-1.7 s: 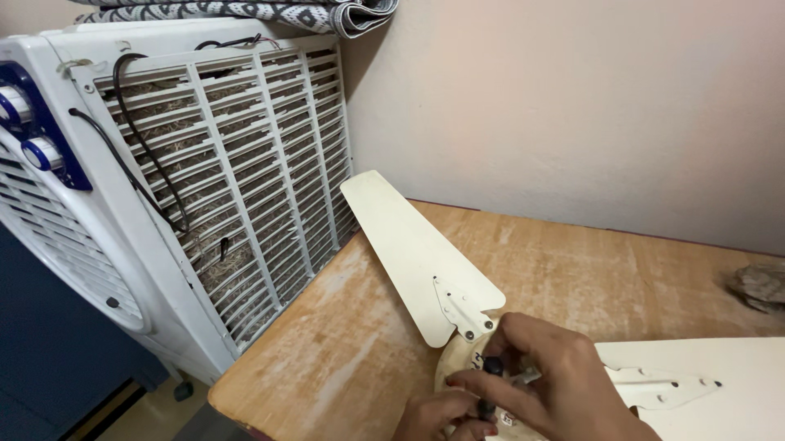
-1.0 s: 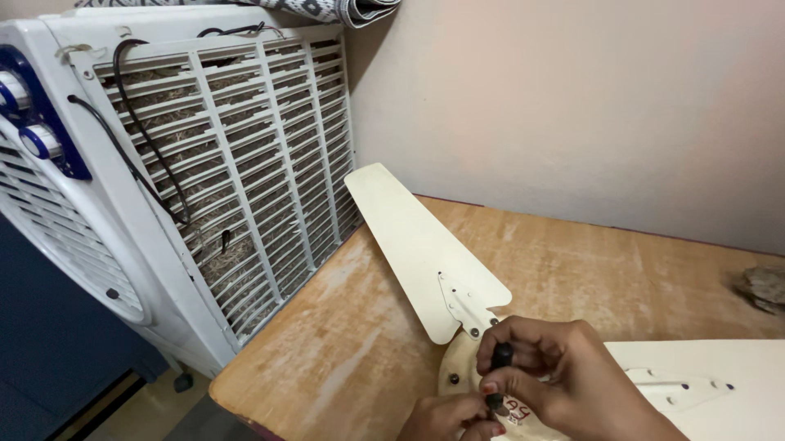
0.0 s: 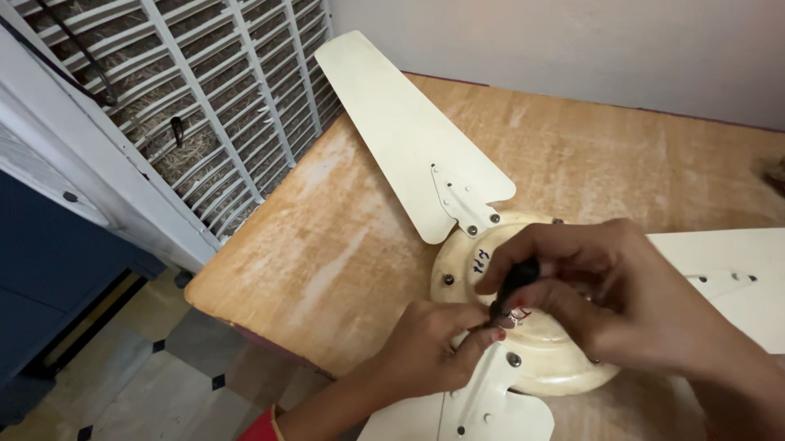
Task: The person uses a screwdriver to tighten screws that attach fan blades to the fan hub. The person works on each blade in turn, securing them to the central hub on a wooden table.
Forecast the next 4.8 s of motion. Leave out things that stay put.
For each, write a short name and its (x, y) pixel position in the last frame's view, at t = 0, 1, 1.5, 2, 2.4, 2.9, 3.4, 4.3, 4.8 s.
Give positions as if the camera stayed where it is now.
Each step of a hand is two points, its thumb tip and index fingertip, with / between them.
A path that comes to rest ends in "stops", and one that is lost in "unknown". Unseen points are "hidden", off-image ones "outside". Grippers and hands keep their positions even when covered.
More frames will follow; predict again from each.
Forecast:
left hand: (499, 335)/(493, 330) (491, 325)/(492, 308) (482, 321)/(491, 315) (498, 328)/(498, 316) (482, 324)/(495, 320) (487, 323)/(497, 320) (495, 328)/(498, 321) (492, 325)/(501, 320) (500, 332)/(497, 318)
right hand: (522, 298)/(494, 279) (474, 277)/(538, 263) (488, 272)/(477, 233) (535, 270)/(510, 250) (507, 300)/(509, 260) (507, 295)/(491, 260) (539, 285)/(521, 259) (515, 281)/(473, 255) (515, 289)/(503, 269)

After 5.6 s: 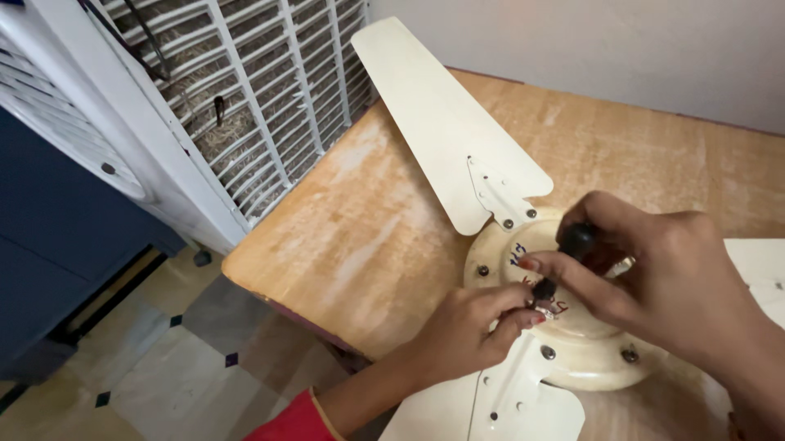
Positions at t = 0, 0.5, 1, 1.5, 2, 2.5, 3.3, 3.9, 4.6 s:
black-handled screwdriver: (552, 278) (559, 282) (564, 281) (572, 284) (576, 285) (572, 293) (569, 294) (562, 292) (564, 287)
left hand: (535, 317)/(535, 303) (539, 317)/(538, 305) (551, 306)/(549, 271) (557, 309)/(557, 279) (553, 312)/(561, 276) (540, 311)/(555, 281) (550, 314)/(555, 282) (536, 310)/(553, 279) (541, 311)/(561, 270)
right hand: (548, 261)/(578, 240) (612, 253)/(591, 232) (624, 249)/(607, 238) (634, 252)/(621, 244) (639, 257)/(613, 222) (634, 278)/(594, 272) (574, 276)/(615, 267) (606, 280)/(577, 267) (596, 267)/(587, 253)

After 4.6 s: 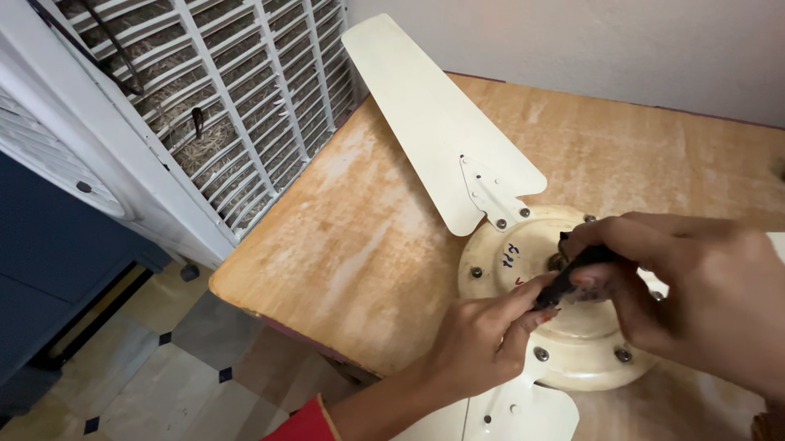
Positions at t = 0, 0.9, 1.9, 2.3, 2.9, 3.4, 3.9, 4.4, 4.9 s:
black-handled screwdriver: (557, 288) (630, 211) (654, 166) (656, 163) (655, 165) (633, 161) (640, 160) (645, 164) (648, 164)
left hand: (535, 312)/(553, 270) (591, 233)/(612, 198) (625, 197)/(633, 191) (623, 195)/(631, 187) (616, 191)/(628, 190) (618, 200)/(615, 199) (611, 197)/(618, 193) (627, 195)/(625, 188) (626, 191)/(630, 186)
right hand: (587, 267)/(578, 253) (641, 237)/(623, 201) (676, 147)/(680, 116) (677, 146)/(684, 120) (672, 151)/(685, 130) (631, 161)/(665, 147) (651, 133)/(671, 109) (658, 146)/(661, 134) (662, 144)/(665, 133)

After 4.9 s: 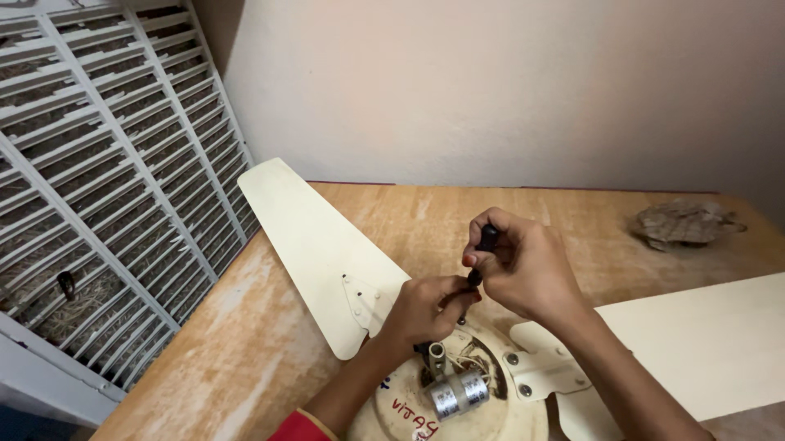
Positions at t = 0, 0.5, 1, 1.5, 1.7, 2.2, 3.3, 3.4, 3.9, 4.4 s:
black-handled screwdriver: (477, 272) (471, 270) (471, 285) (474, 279) (477, 278) (458, 292) (475, 263) (474, 262) (474, 265) (479, 257)
left hand: (471, 296)/(475, 289) (458, 294)/(468, 294) (463, 297)/(468, 301) (467, 294)/(474, 296) (469, 296)/(477, 294) (463, 288)/(451, 281) (491, 268)/(466, 282) (489, 266)/(468, 279) (485, 269)/(468, 275) (492, 262)/(474, 273)
right hand: (478, 257)/(475, 250) (472, 245)/(483, 209) (489, 272)/(485, 251) (506, 257)/(496, 244) (516, 265)/(506, 250) (452, 273)/(456, 254) (481, 238)/(467, 246) (481, 240)/(466, 240) (480, 238)/(466, 239) (488, 223)/(475, 223)

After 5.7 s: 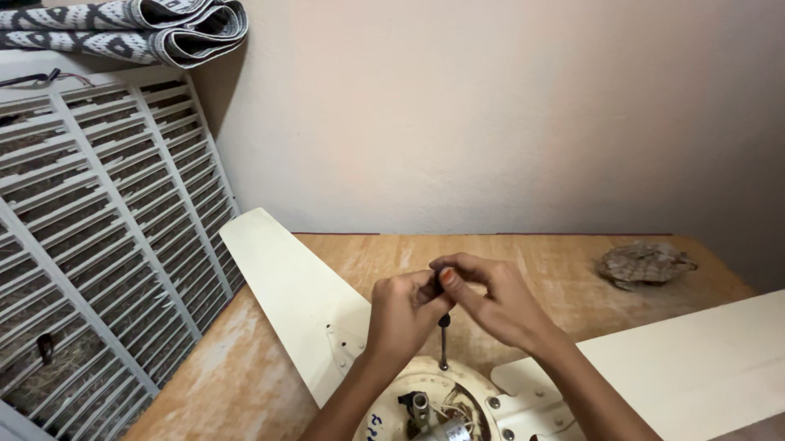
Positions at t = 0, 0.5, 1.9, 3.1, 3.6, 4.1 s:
left hand: (450, 291)/(444, 295) (450, 282)/(437, 298) (464, 249)/(449, 285) (443, 250)/(442, 283) (453, 237)/(429, 283) (457, 245)/(440, 291)
right hand: (441, 276)/(434, 267) (449, 341)/(446, 348) (452, 348)/(451, 353) (433, 331)/(459, 339) (446, 339)/(441, 346) (448, 336)/(442, 342)

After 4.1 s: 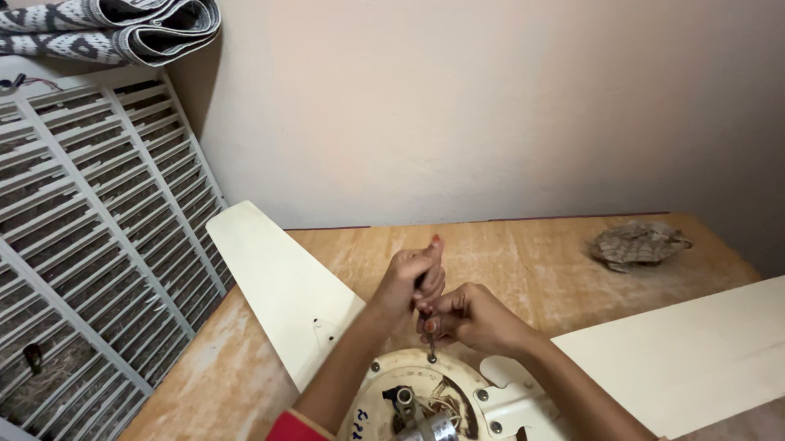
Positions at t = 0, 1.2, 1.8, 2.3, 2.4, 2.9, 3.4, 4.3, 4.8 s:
black-handled screwdriver: (426, 309) (428, 305) (433, 319) (432, 322) (431, 322) (430, 325) (421, 295) stops
left hand: (437, 235)/(421, 283) (418, 235)/(428, 267) (450, 255)/(431, 296) (414, 237)/(423, 261) (422, 241)/(434, 272) (444, 270)/(416, 302) (407, 242)/(424, 263) (411, 242)/(420, 280) (411, 246)/(420, 260)
right hand: (433, 328)/(426, 334) (437, 328)/(436, 332) (439, 333)/(431, 332) (440, 327)/(434, 330) (445, 331)/(445, 330) (449, 337)/(429, 334) (424, 328)/(427, 331) (423, 332)/(425, 325) (427, 337)/(435, 330)

